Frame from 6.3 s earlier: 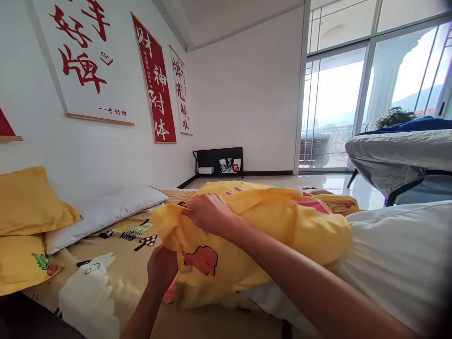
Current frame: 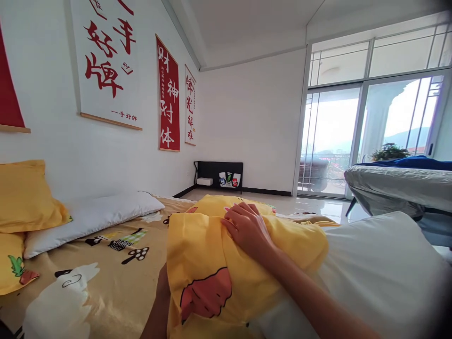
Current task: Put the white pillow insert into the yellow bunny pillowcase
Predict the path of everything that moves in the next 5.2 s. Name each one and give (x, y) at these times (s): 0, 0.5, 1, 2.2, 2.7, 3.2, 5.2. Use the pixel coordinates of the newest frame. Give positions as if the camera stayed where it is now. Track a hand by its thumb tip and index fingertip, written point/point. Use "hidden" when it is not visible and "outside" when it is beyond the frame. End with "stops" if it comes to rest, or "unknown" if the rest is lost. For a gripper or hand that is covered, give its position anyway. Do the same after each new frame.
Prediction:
yellow bunny pillowcase: (237, 264) (247, 258) (247, 258) (243, 261) (240, 261) (240, 258) (242, 229)
right hand: (225, 217)/(228, 222) (204, 250)/(198, 247) (205, 258)/(207, 265) (210, 260)/(211, 256) (208, 260)/(214, 265) (217, 261)/(221, 262) (315, 193)/(324, 207)

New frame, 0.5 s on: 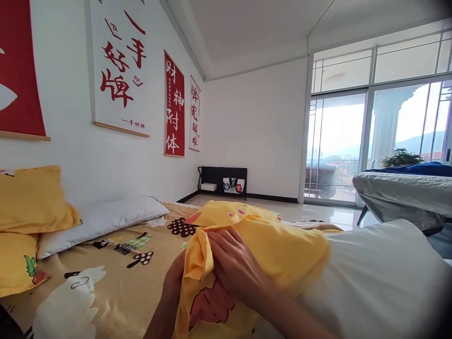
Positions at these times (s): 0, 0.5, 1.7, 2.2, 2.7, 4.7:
yellow bunny pillowcase: (251, 264) (250, 262) (246, 266) (243, 266) (243, 263) (245, 235)
left hand: (186, 245)/(194, 244) (187, 260)/(185, 273) unknown
right hand: (209, 254)/(203, 250) (209, 261)/(211, 268) (214, 263)/(215, 260) (212, 264)/(218, 269) (221, 264)/(224, 266) (317, 200)/(327, 213)

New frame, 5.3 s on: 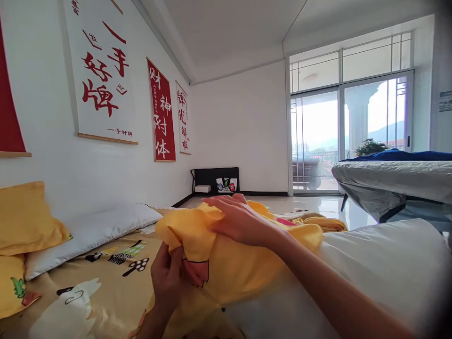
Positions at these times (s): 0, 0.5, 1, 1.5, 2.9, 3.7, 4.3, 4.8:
yellow bunny pillowcase: (233, 259) (217, 270) (249, 257) (268, 234) (201, 262) (210, 282) (213, 299) (204, 322)
white pillow insert: (346, 278) (346, 278) (346, 278) (346, 278) (305, 276) (294, 274) (285, 275) (285, 282)
left hand: (180, 245)/(181, 244) (173, 253)/(166, 248) (196, 260)/(186, 226) (192, 258)/(188, 235) (234, 282)/(236, 293) outside (191, 316)/(198, 326) outside
right hand: (214, 228)/(208, 208) (198, 233)/(204, 228) (238, 221)/(238, 220) (279, 191)/(275, 191) (239, 265)/(226, 255) (239, 288)/(244, 291) (256, 306)/(252, 302) (244, 328)/(248, 329)

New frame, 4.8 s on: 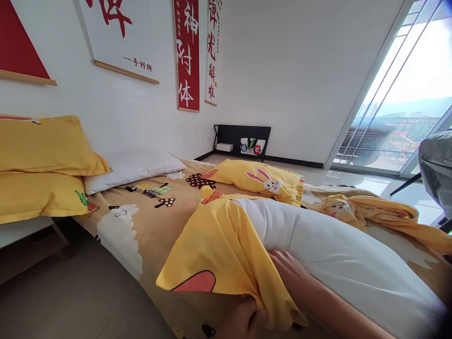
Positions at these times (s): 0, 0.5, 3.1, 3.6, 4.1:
yellow bunny pillowcase: (226, 259) (225, 264) (225, 284) (223, 248) (238, 193)
white pillow insert: (339, 259) (317, 252) hidden (430, 304) (375, 248)
left hand: (265, 309)/(268, 322) (150, 253)/(156, 258) (186, 212)/(188, 203) (215, 182)/(212, 188) (221, 204)/(219, 196)
right hand: (266, 276)/(271, 279) (293, 295)/(283, 279) unknown

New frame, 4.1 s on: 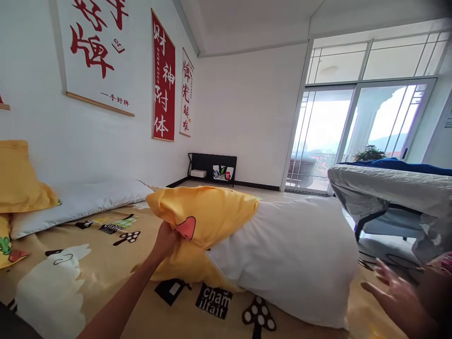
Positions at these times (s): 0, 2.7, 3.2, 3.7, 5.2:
yellow bunny pillowcase: (201, 218) (213, 252) (220, 250) (205, 249) (196, 272)
white pillow insert: (282, 250) (300, 259) stops
left hand: (185, 231)/(184, 224) (161, 232)/(163, 250) unknown
right hand: (359, 262)/(366, 242) (189, 233)/(188, 238) (178, 253)/(181, 262) (186, 227)/(187, 229) (244, 231)/(228, 216)

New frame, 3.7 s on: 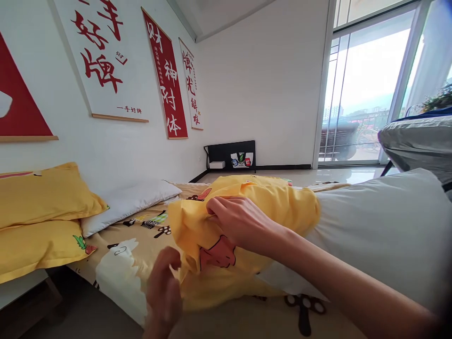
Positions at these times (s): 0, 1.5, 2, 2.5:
yellow bunny pillowcase: (237, 235) (230, 259) (223, 220) (208, 216)
left hand: (186, 258)/(182, 254) (168, 273)/(162, 261) (163, 225)/(155, 227) (158, 197)/(157, 212)
right hand: (214, 216)/(216, 218) (276, 215)/(256, 201) (293, 148)/(287, 156) (300, 209)/(302, 208)

